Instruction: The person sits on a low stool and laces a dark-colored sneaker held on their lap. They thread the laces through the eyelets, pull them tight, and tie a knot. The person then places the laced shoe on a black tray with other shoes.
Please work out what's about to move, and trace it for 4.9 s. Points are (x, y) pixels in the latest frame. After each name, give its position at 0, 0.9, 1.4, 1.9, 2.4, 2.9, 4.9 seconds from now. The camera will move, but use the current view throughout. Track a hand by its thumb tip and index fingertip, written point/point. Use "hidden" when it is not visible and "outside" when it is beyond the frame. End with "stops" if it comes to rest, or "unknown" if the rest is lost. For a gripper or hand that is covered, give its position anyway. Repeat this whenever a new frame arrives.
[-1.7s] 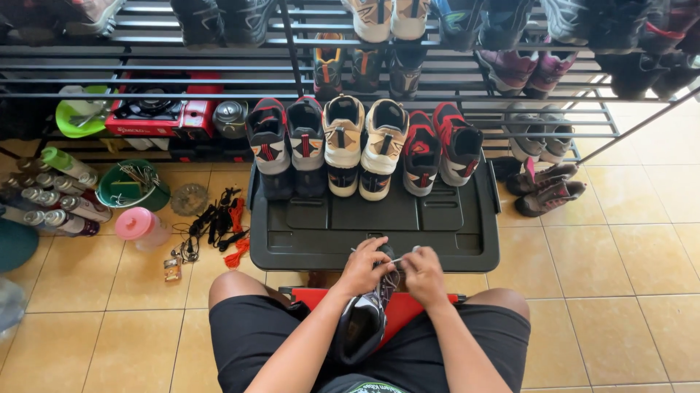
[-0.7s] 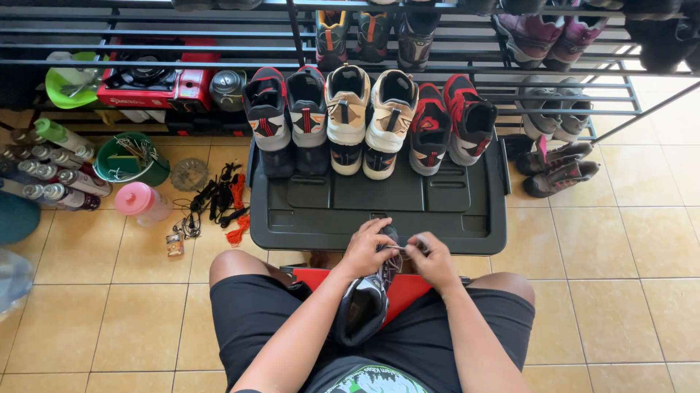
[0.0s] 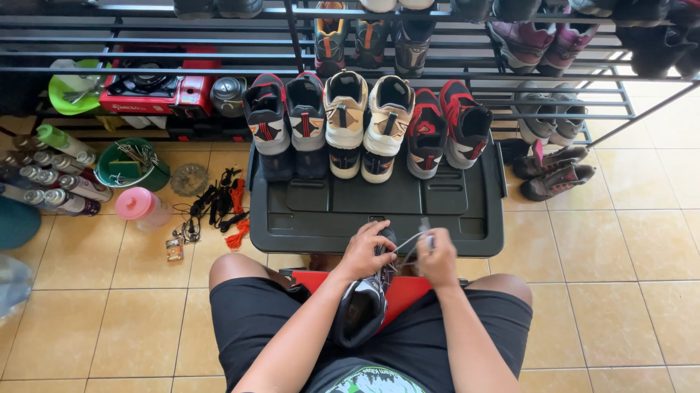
dark purple-grey sneaker: (367, 293) (368, 293) (367, 292) (369, 289) (358, 280) (364, 288) (364, 287)
light grey shoelace: (407, 245) (409, 240) (430, 234) (392, 230) (380, 218) (391, 231) hidden
left hand: (394, 258)/(393, 249) (394, 258)/(393, 252) (394, 258)/(392, 253) (382, 233)/(381, 233) (327, 206)/(327, 205) (329, 202)/(330, 205) (359, 236)/(362, 227)
right hand: (423, 238)/(427, 235) (412, 243)/(413, 245) (451, 228)/(458, 227) (397, 246)/(399, 232) (411, 247)/(423, 217) (366, 272)/(361, 266) unknown

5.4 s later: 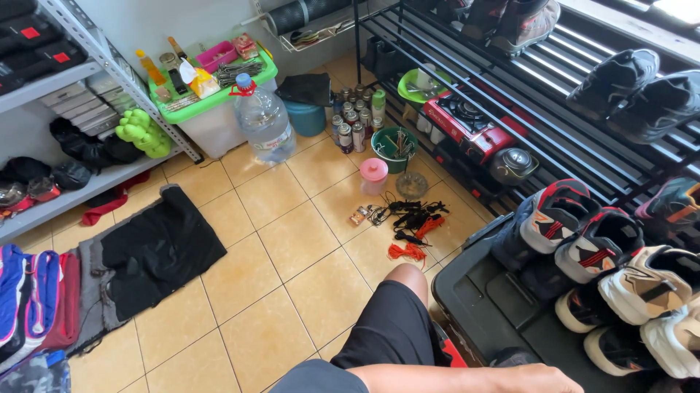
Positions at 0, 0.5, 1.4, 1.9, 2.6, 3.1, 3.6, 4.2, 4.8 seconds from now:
left hand: outside outside (572, 380)/(575, 374) outside outside outside outside (634, 391)/outside outside

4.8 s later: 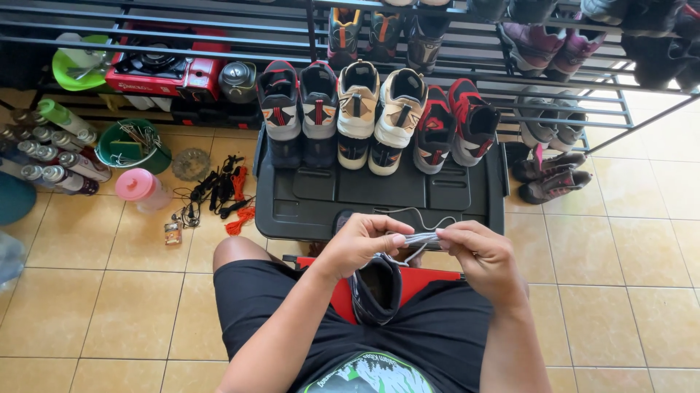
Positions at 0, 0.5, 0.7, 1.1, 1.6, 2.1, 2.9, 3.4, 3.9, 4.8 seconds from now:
light grey shoelace: (421, 237) (425, 249) (413, 214) (406, 247) (404, 248) (407, 260) (401, 248) (416, 234) (422, 232) (416, 253)
left hand: (409, 243)/(415, 230) (423, 252)/(424, 251) (433, 260)/(438, 263) (398, 243)/(397, 242) (388, 238)/(389, 235) (397, 247)/(396, 250) (381, 241)/(388, 237) (392, 200)/(429, 220) (407, 233)/(409, 214) (407, 246)/(408, 250)
right hand: (442, 235)/(437, 237) (426, 257)/(428, 221) (411, 270)/(408, 221) (411, 252)/(399, 244) (411, 262)/(403, 255) (413, 265)/(397, 247) (434, 247)/(429, 236) (445, 231)/(442, 229) (447, 234)/(443, 234) (422, 260)/(408, 248)

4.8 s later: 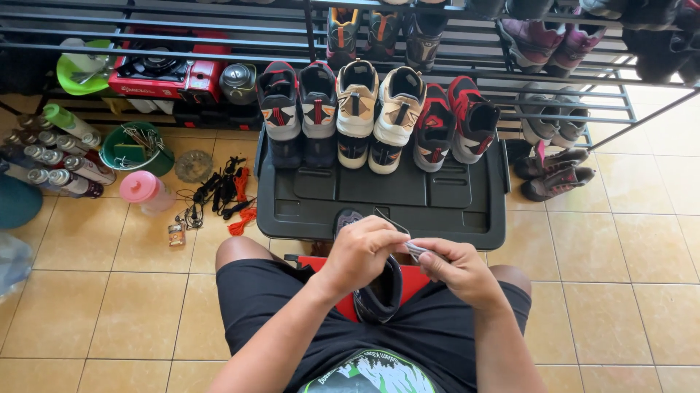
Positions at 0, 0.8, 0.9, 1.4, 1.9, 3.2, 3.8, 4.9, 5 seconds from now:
light grey shoelace: (415, 249) (403, 241) (404, 243) (404, 260) (399, 247) (399, 265) (396, 269) (399, 231) (394, 230)
left hand: (405, 242)/(406, 246) (407, 261)/(398, 278) (399, 262)/(393, 276) (398, 262)/(392, 270) (391, 248)/(384, 256) (390, 265)/(393, 259) (389, 272)/(393, 268) (388, 237)/(386, 230) (383, 236)/(380, 232)
right hand: (420, 256)/(407, 244) (407, 265)/(401, 263) (406, 266)/(398, 259) (414, 266)/(406, 266) (405, 271)/(400, 275) (408, 266)/(402, 272) (404, 264)/(398, 270) (396, 255)/(387, 255) (398, 271)/(390, 266)

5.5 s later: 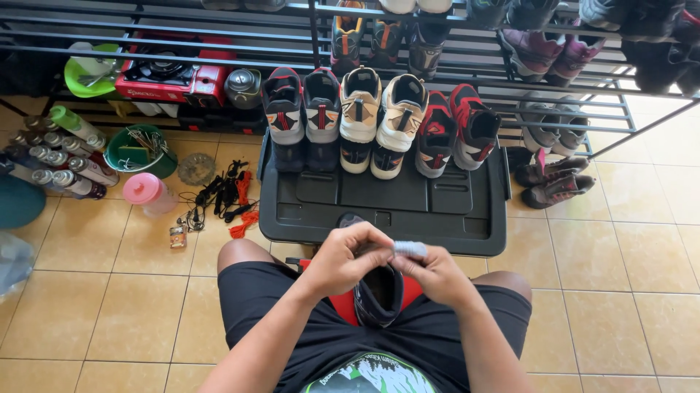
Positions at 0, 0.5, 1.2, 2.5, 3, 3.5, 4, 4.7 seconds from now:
dark purple-grey sneaker: (376, 286) (376, 286) (376, 286) (376, 286) (376, 286) (378, 273) (373, 258) (393, 242)
light grey shoelace: (407, 249) (412, 293) (398, 244) (396, 244) (387, 274) (419, 257) hidden hidden
left hand: (390, 253)/(396, 243) (397, 287)/(403, 286) (395, 253)/(394, 251) (389, 252)/(391, 249) (383, 255)/(380, 261) (383, 279)/(383, 248) (371, 250)/(369, 243) (386, 286)/(386, 260)
right hand: (389, 260)/(385, 263) (409, 248)/(403, 255) (402, 246)/(407, 234) (398, 254)/(391, 250) (391, 267)/(387, 259) (424, 256)/(429, 255) (390, 288)/(384, 271) (396, 286)/(389, 269)

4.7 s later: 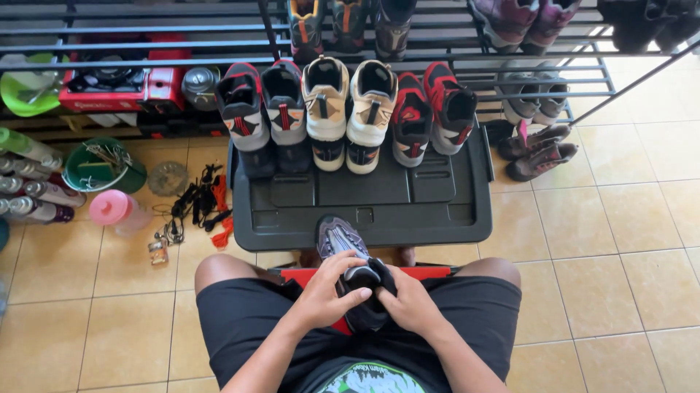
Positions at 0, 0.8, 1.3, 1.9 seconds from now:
dark purple-grey sneaker: (352, 273) (466, 200) (485, 79) (464, 69)
left hand: (367, 292)/(365, 264) (308, 212)/(281, 198) stops
right hand: (379, 289)/(371, 271) (494, 219)/(497, 208) (515, 85)/(519, 81) (498, 59)/(501, 73)

